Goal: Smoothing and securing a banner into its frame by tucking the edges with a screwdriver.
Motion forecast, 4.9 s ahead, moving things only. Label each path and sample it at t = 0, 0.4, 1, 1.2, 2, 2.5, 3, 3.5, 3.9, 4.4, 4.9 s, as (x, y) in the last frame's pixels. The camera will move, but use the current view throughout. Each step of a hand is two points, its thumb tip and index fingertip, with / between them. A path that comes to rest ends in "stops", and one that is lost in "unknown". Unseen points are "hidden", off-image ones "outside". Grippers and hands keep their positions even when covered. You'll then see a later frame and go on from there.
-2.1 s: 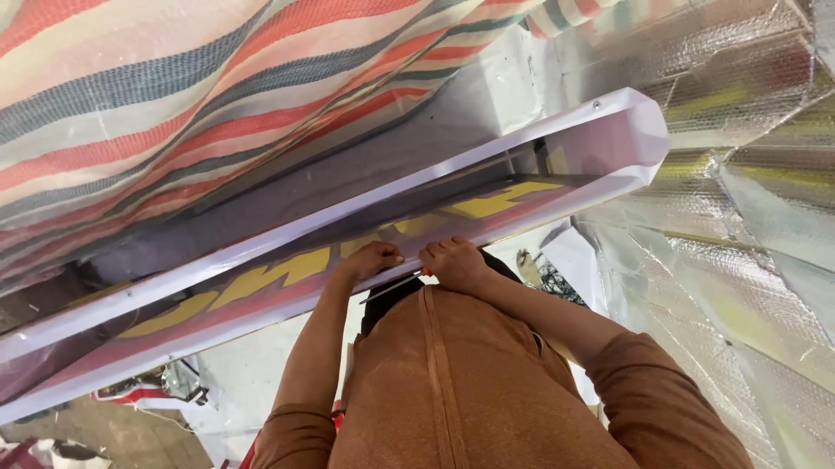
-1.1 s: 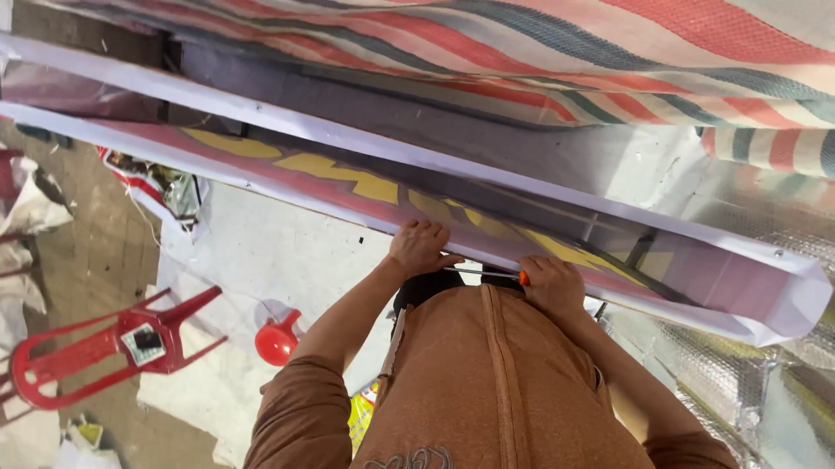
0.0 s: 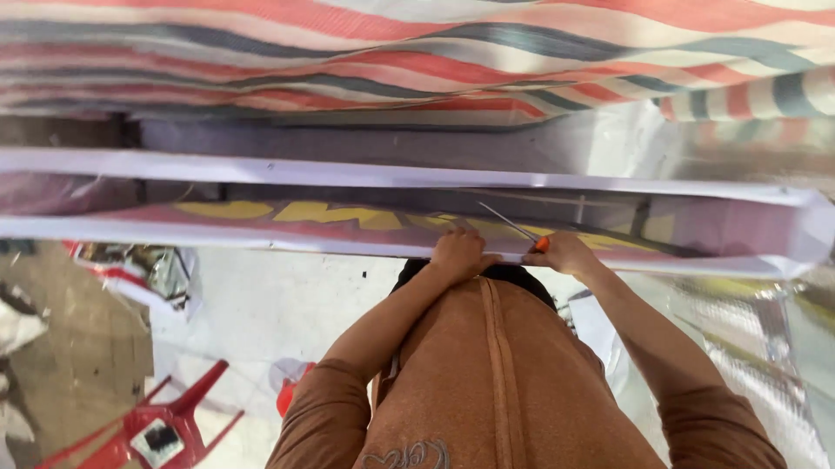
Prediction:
screwdriver with orange and blue handle: (539, 242) (534, 274) (504, 257) (504, 261) (541, 261) (557, 253) (562, 251) (564, 254) (512, 254) (462, 253) (603, 281)
left hand: (500, 258)/(478, 247) (500, 254)/(480, 254) (504, 259)/(477, 261) (511, 262)/(487, 263) (496, 256)/(470, 258) (516, 265)/(510, 261) (329, 233)/(320, 218) (429, 261)/(420, 244) (427, 263)/(414, 248) (435, 258)/(411, 250) (437, 256)/(410, 253)
right hand: (517, 263)/(533, 262) (518, 269)/(529, 248) (491, 263)/(502, 254) (498, 272)/(504, 261) (531, 266)/(545, 254) (553, 254)/(564, 267) (543, 259)/(564, 267) (545, 259)/(567, 271) (496, 257)/(520, 270) (459, 261)/(468, 256) (589, 274)/(597, 256)

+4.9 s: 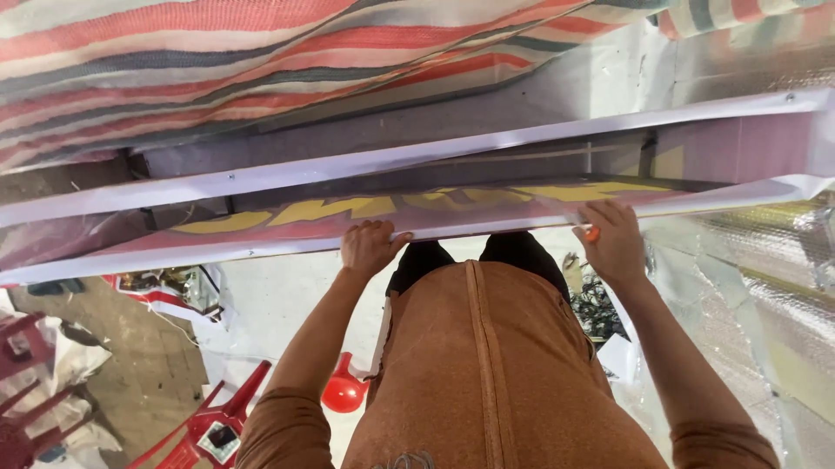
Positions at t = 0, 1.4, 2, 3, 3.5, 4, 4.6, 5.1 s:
screwdriver with orange and blue handle: (591, 234) (583, 217) (588, 212) (443, 247) (418, 248) (400, 249) (406, 228) (393, 234)
left hand: (411, 238)/(385, 239) (546, 227)/(513, 224) (455, 242)/(430, 228) (346, 247)/(330, 234) (371, 250)/(366, 241) (375, 246)/(367, 239) (384, 221)/(388, 228) (300, 319)/(284, 304)
right hand: (574, 229)/(581, 208) (575, 229)/(569, 207) (577, 225)/(573, 204) (430, 252)/(428, 226) (405, 238)/(413, 228) (406, 243)/(396, 228) (400, 248)/(417, 236) (377, 254)/(412, 250)

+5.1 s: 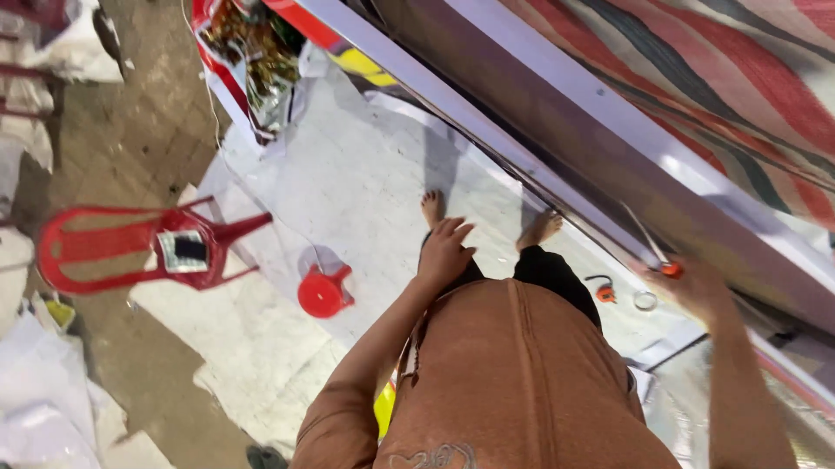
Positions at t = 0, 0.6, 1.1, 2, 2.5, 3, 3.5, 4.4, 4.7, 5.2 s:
screwdriver with orange and blue handle: (667, 266) (550, 210) (467, 139) (427, 101) (410, 98) (400, 88) (392, 81) (303, 3) (305, 6) (313, 18)
left hand: (472, 249)/(472, 225) (373, 209)/(376, 194) (349, 111)/(346, 88) (393, 47)/(388, 45) (390, 57)/(386, 63) outside/(334, 5) outside/(310, 3) (316, 3)/(310, 5) (314, 1)/(314, 5) (286, 0)/outside
right hand: (636, 269)/(660, 290) (524, 200)/(541, 187) (451, 137)/(461, 124) (421, 87)/(435, 76) (405, 83)/(418, 78) (389, 76)/(406, 69) (384, 69)/(401, 56) outside outside (321, 10)/(327, 3)

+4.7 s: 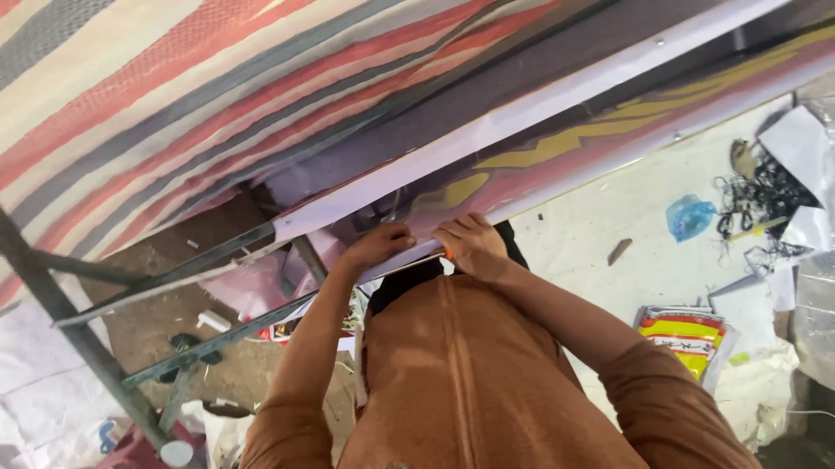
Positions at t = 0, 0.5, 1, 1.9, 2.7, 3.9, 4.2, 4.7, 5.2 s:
screwdriver with orange and blue handle: (446, 254) (449, 252) (519, 248) (646, 200) (672, 193) (670, 115) (688, 145) (646, 158) (662, 165)
left hand: (414, 241)/(411, 242) (413, 265)/(391, 254) (415, 266)/(390, 261) (474, 236)/(445, 236) (488, 217)/(464, 216) (540, 187)/(528, 193) (535, 191)/(528, 195) (520, 191)/(515, 191) (515, 218)/(509, 203)
right hand: (442, 236)/(437, 236) (441, 241)/(440, 234) (488, 241)/(489, 217) (598, 199)/(606, 202) (607, 195)/(622, 212) (601, 149)/(595, 151) (611, 178)/(611, 163) (589, 189)/(588, 171) (591, 185)/(590, 162)

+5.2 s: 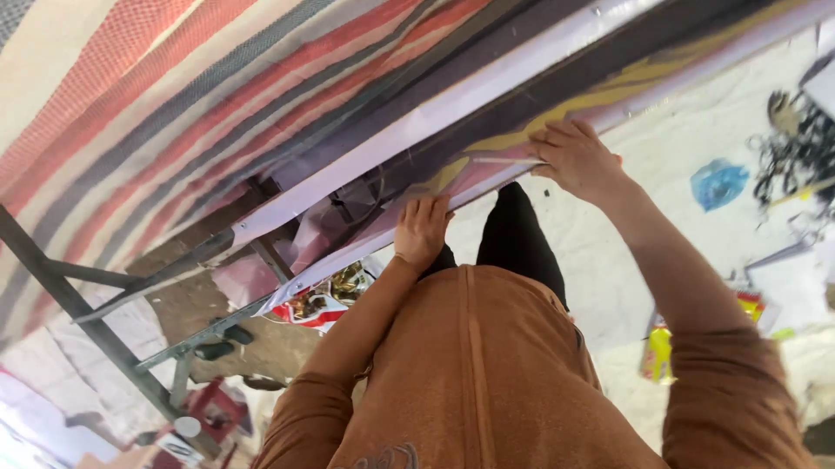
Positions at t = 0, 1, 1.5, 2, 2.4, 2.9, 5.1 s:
screwdriver with orange and blue handle: (548, 160) hidden hidden hidden (591, 203) stops
left hand: (453, 211)/(445, 197) (456, 235)/(446, 209) (471, 225)/(445, 207) (465, 216)/(437, 205) (456, 220)/(430, 214) (461, 214)/(430, 203) unknown

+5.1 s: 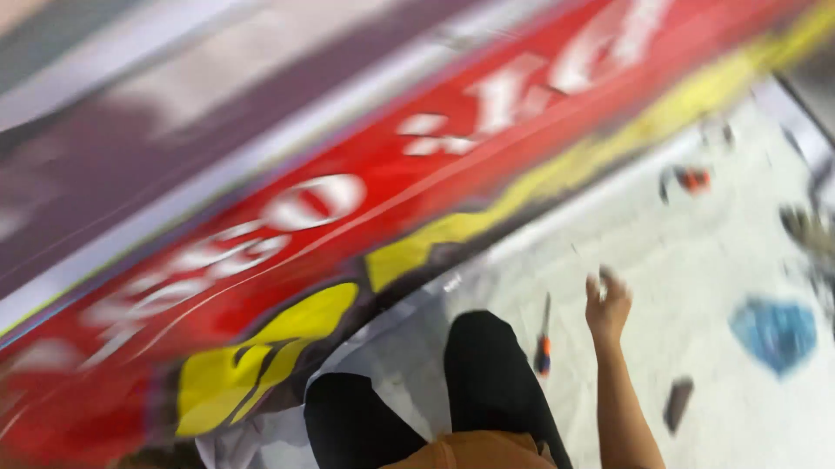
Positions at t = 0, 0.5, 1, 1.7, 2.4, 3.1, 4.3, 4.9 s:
screwdriver with orange and blue handle: (544, 341) (546, 340) (546, 348) outside hidden hidden outside outside
right hand: (592, 276)/(603, 268) (528, 351)/(547, 332) (542, 354)/(541, 346) outside (397, 351)/(386, 341) outside (24, 183)/(41, 150) (69, 196)/(80, 166)

